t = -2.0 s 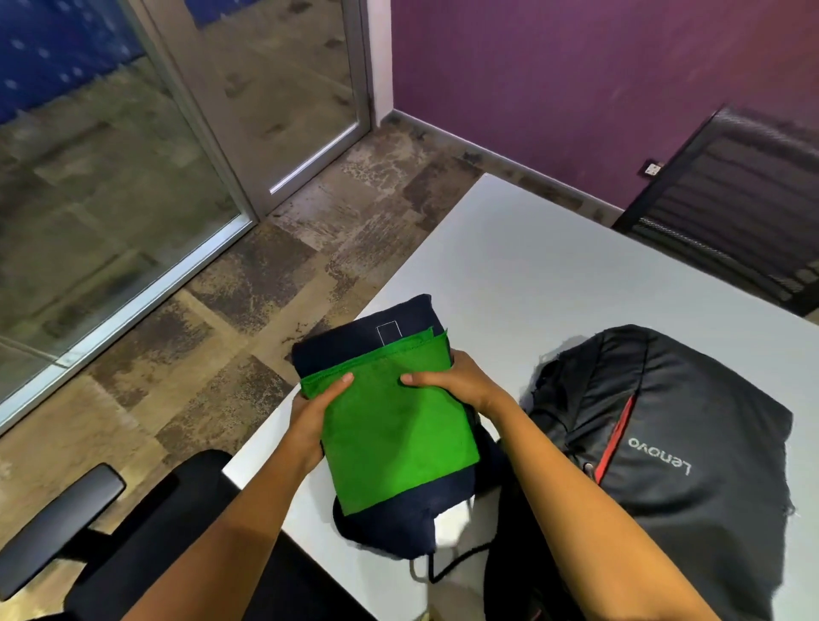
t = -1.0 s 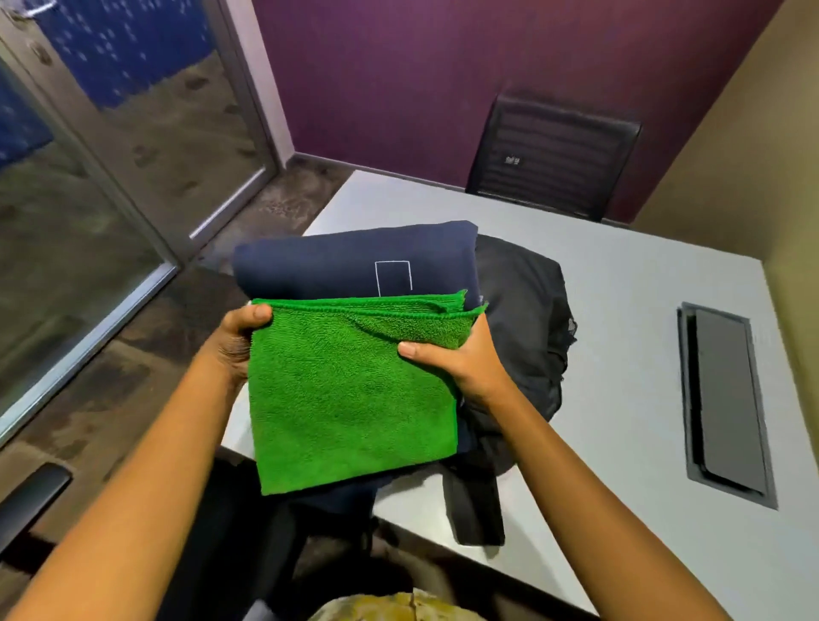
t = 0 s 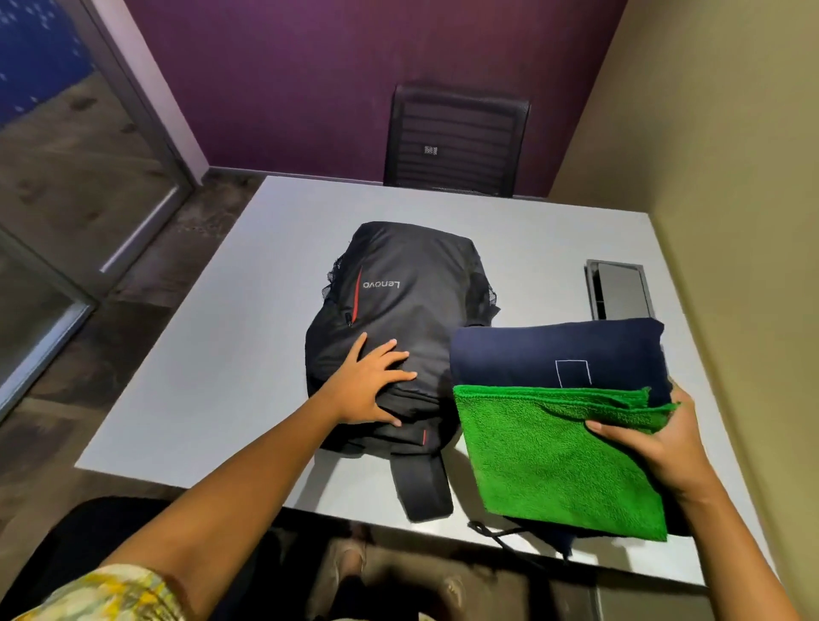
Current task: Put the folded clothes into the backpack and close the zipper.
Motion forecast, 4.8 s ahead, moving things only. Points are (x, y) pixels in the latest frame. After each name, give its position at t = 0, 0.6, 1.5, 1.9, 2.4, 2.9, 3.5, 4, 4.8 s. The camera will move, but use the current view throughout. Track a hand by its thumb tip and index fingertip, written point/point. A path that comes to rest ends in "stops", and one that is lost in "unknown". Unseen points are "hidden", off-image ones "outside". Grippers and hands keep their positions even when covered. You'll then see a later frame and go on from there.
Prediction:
folded navy hoodie and green towel stack: (561, 429) (499, 441) (406, 412) (395, 397) (401, 389) (419, 391) (428, 368) (420, 375) (394, 373)
black Lenovo backpack: (399, 335) (400, 331) (396, 313) (410, 316) (418, 324) (418, 326) (418, 318) (424, 323) (417, 328)
left hand: (398, 415)/(414, 373) (417, 247)/(405, 256) (427, 196)/(411, 216) (463, 221)/(438, 238) (467, 219)/(451, 231) (457, 273)/(437, 268) (463, 259)/(438, 260) (461, 298)/(453, 284) (485, 271)/(445, 283)
right hand: (587, 433)/(602, 381) (512, 442)/(523, 380) (413, 344)/(423, 357) (444, 320)/(440, 319) (440, 311)/(456, 323) (380, 406)/(399, 344) (366, 347)/(399, 323) (459, 360)/(509, 390) (433, 350)/(444, 361)

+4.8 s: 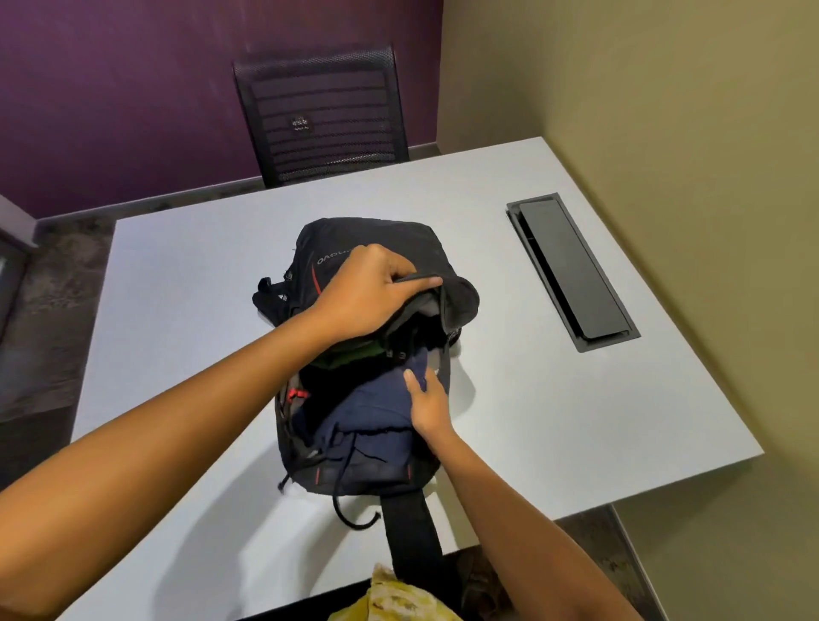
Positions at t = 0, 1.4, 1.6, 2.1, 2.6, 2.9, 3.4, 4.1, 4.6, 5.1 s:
folded navy hoodie and green towel stack: (369, 403) (377, 446) (381, 444) (396, 450) (365, 464) (388, 470) (405, 443) (365, 459) stops
black Lenovo backpack: (371, 339) (377, 357) (379, 357) (380, 357) (380, 358) (384, 363) (383, 361) (382, 362) (385, 356) (388, 355)
left hand: (440, 282)/(397, 307) (402, 439)/(422, 337) (408, 434)/(419, 332) (398, 414)/(357, 331) (321, 466)/(307, 476) (361, 464)/(350, 482) (400, 470)/(400, 488) (301, 456)/(289, 466) (297, 441)/(291, 445) (283, 382)/(292, 362)
right hand: (403, 367)/(414, 368) (381, 490)/(395, 483) (393, 487)/(408, 485) (401, 492)/(408, 489) (401, 494)/(407, 492) (402, 495)/(409, 494) (406, 495)/(409, 490) (408, 492)/(415, 493) (399, 496)/(397, 495) (390, 489)/(394, 489)

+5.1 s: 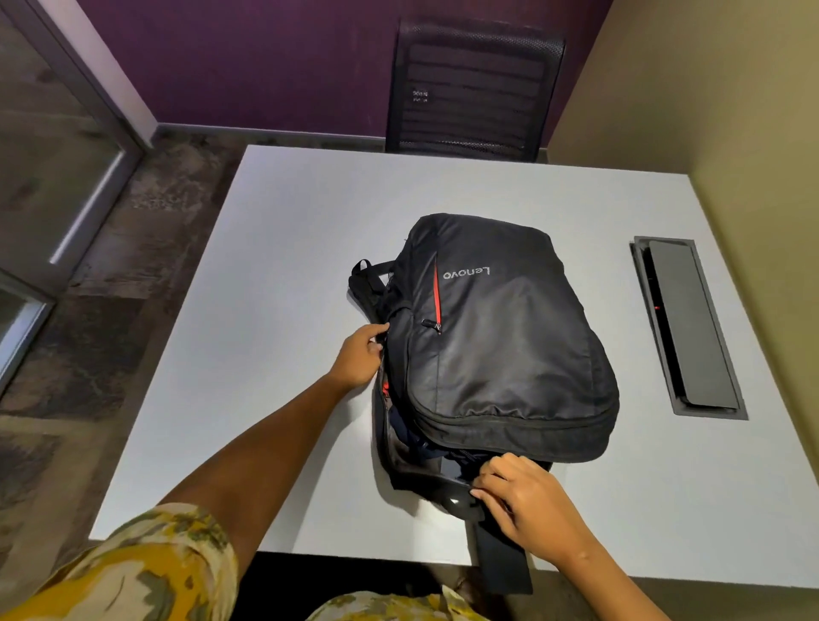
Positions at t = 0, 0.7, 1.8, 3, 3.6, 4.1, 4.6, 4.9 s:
black Lenovo backpack: (493, 356) (485, 354) (488, 349) (500, 364) (505, 370) (495, 364) (493, 369) (497, 372)
left hand: (375, 348)/(386, 331) (377, 343)/(381, 342) (378, 371)/(382, 367) (408, 466)/(409, 464) (422, 440)/(419, 440) (399, 424)/(398, 421) (389, 423)/(388, 419) (390, 423)/(389, 432)
right hand: (474, 490)/(474, 491) (399, 304)/(401, 304) (392, 318)/(391, 336) (426, 474)/(415, 456) (433, 451)/(442, 466) (480, 475)/(477, 478) (568, 489)/(553, 483) (580, 496)/(571, 484)

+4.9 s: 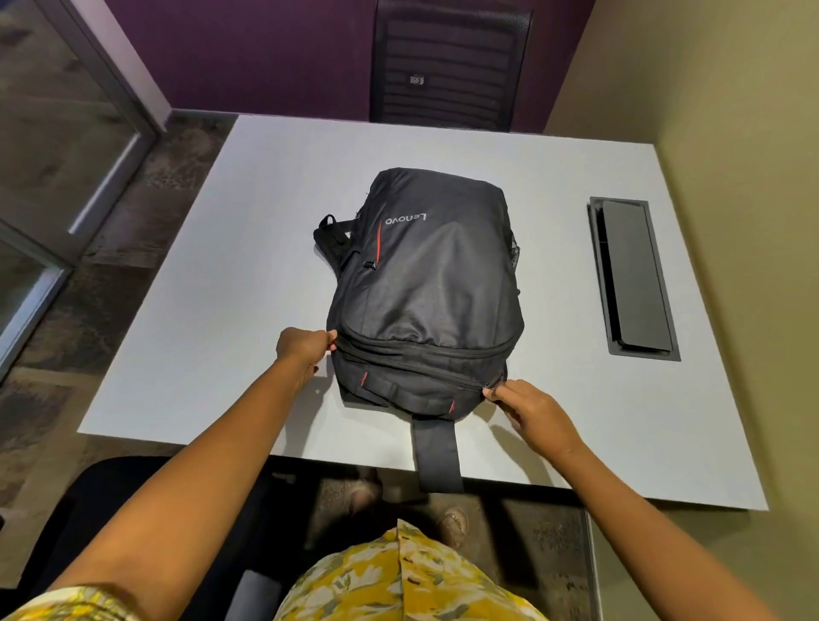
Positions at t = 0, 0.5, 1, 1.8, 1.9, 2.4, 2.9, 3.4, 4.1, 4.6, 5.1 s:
black Lenovo backpack: (426, 292) (448, 299) (463, 302) (438, 292) (434, 288) (431, 295) (497, 337) (552, 328) (587, 243) (590, 206) (754, 221)
left hand: (331, 335)/(330, 343) (472, 406)/(470, 382) (460, 380)/(447, 379) (431, 382)/(413, 380) (430, 382)/(414, 380) (453, 393)/(440, 388) (562, 377)/(543, 373) (627, 308)/(619, 304) (644, 142)/(623, 127) (547, 121)/(531, 136) (684, 81)/(646, 106)
right hand: (496, 403)/(487, 392) (485, 396)/(488, 389) (493, 369)/(493, 368) (506, 330)/(505, 327) (506, 326)/(504, 325) (513, 336)/(512, 331) (612, 326)/(610, 326) (615, 335)/(620, 355) (643, 184)/(653, 200) (667, 110)/(672, 125) outside

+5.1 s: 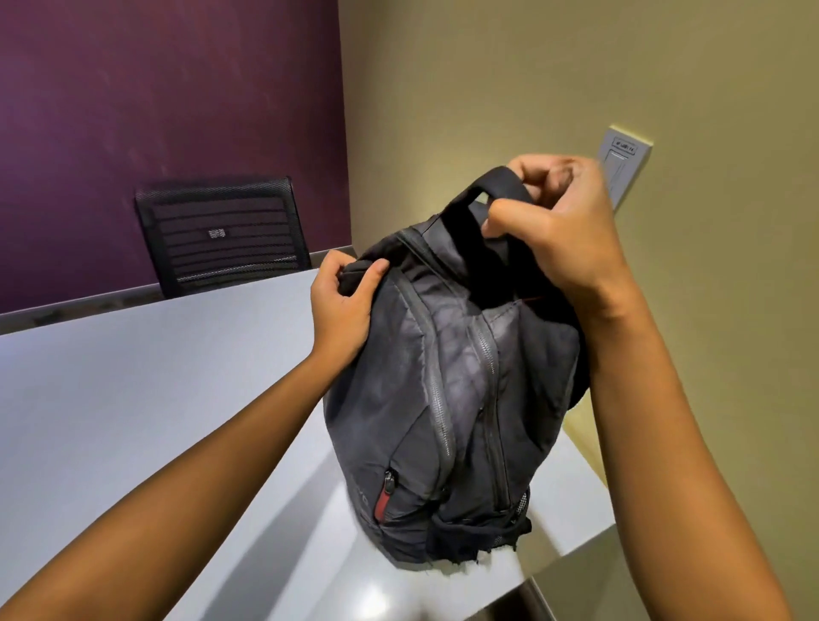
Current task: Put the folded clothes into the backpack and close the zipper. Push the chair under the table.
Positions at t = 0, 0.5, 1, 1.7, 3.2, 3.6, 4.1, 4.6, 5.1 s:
black Lenovo backpack: (448, 384) (498, 374) (519, 374) (517, 373) (454, 467) stops
left hand: (379, 263)/(363, 283) (473, 268)/(456, 280) (519, 332)/(485, 315) (522, 344)/(489, 316) outside outside outside unknown
right hand: (484, 225)/(506, 226) (575, 245)/(574, 256) (566, 281)/(583, 252) (572, 334)/(569, 297) outside/(318, 597) outside outside unknown

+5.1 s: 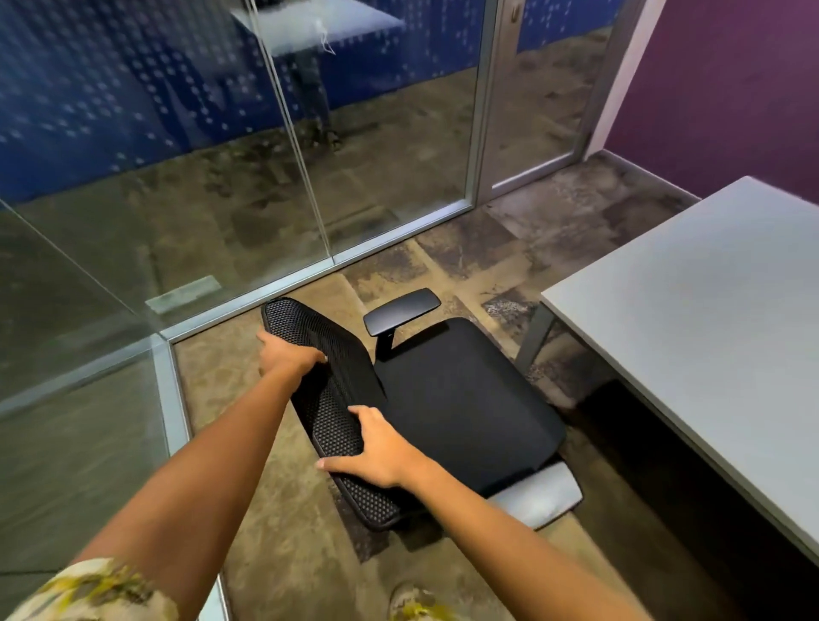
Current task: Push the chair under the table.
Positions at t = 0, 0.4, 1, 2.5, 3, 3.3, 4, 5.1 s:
black mesh office chair with armrests: (403, 412) (390, 417) (393, 474) outside outside outside outside outside
left hand: (325, 359)/(266, 342) (327, 365)/(280, 355) (315, 410)/(267, 390) (482, 536)/(415, 502) (575, 538)/(492, 501) (645, 535)/(605, 474) outside/(791, 565) outside
right hand: (318, 463)/(353, 402) (311, 473)/(352, 408) (299, 546)/(346, 462) outside outside outside outside outside

